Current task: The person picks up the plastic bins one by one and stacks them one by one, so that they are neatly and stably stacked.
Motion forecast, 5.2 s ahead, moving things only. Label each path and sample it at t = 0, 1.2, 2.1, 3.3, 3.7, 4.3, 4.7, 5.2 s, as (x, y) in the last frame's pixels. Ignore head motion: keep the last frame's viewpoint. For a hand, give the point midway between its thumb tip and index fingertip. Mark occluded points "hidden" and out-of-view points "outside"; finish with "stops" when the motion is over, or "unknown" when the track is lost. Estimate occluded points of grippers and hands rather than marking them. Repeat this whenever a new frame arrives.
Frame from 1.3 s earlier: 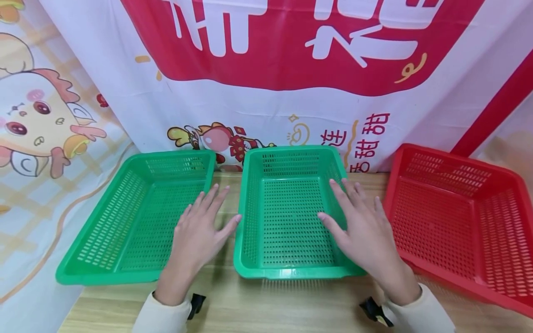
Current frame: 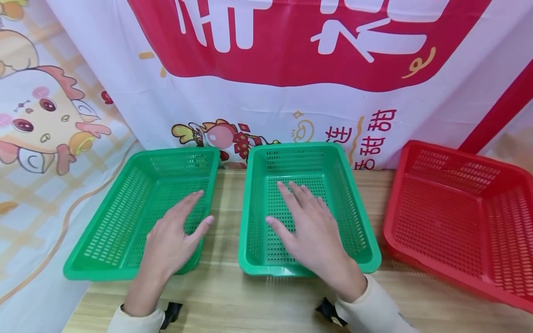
green plastic basket: (155, 212) (155, 212) (155, 212) (155, 212) (154, 211) (150, 209) (150, 206) (158, 199)
left hand: (205, 202) (133, 206) (99, 210) (96, 217) (93, 216) (84, 214) (81, 211) (84, 204)
right hand: (269, 201) (200, 202) (190, 209) unknown

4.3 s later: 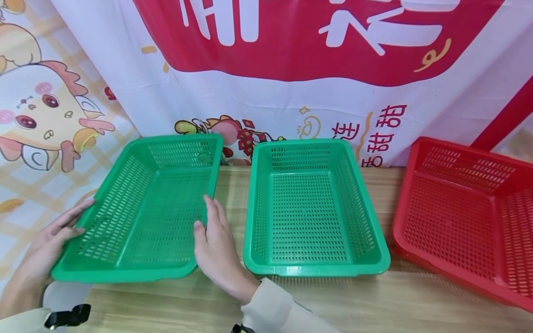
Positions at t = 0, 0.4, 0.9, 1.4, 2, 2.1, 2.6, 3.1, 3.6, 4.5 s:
green plastic basket: (153, 207) (154, 204) (161, 197) (172, 194) (191, 190) (191, 190) (205, 188) (233, 189) (260, 190) (298, 193)
left hand: (88, 211) (85, 208) (88, 201) (100, 199) (119, 196) (118, 196) (126, 190) (151, 192) (178, 193) (220, 195)
right hand: (197, 204) (200, 201) (212, 190) (228, 186) (251, 182) (252, 183) (273, 177) (300, 175) (330, 173) (368, 179)

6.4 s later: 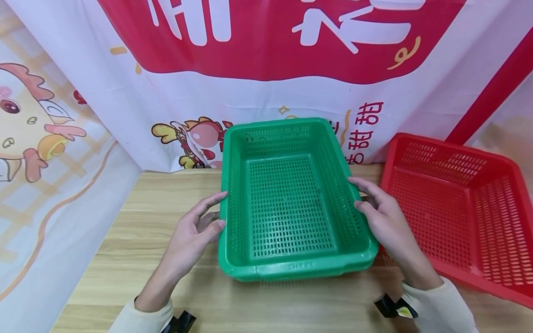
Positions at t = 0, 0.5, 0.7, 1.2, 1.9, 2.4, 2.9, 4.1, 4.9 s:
green plastic basket: (291, 198) (292, 202) (293, 204) (294, 206) (294, 207) (295, 207) (295, 207) (278, 206) (276, 206)
right hand: (348, 185) (346, 187) (346, 189) (348, 194) (347, 196) (346, 195) (344, 194) (328, 199) (329, 198)

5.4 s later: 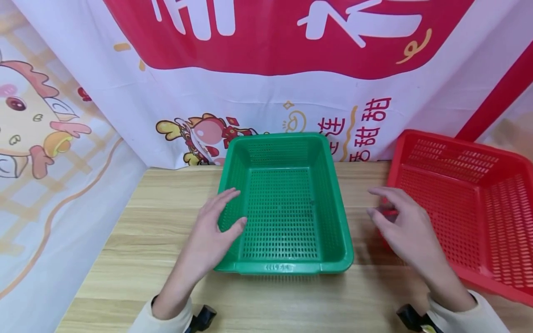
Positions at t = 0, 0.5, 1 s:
left hand: (240, 202) (286, 201) (323, 203)
right hand: (361, 200) (407, 203) (448, 205)

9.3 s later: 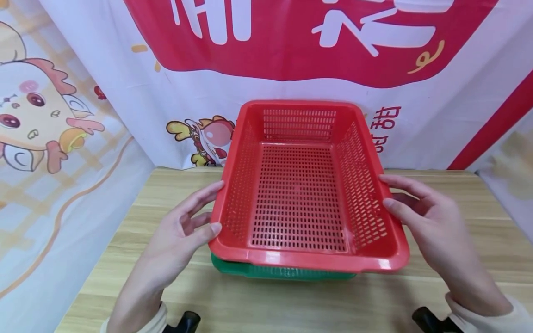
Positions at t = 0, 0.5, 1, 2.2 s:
red plastic basket: (303, 188) (304, 187) (297, 192) (293, 202)
left hand: (221, 201) (221, 202) (220, 210) (220, 220)
right hand: (378, 186) (375, 187) (361, 194) (352, 202)

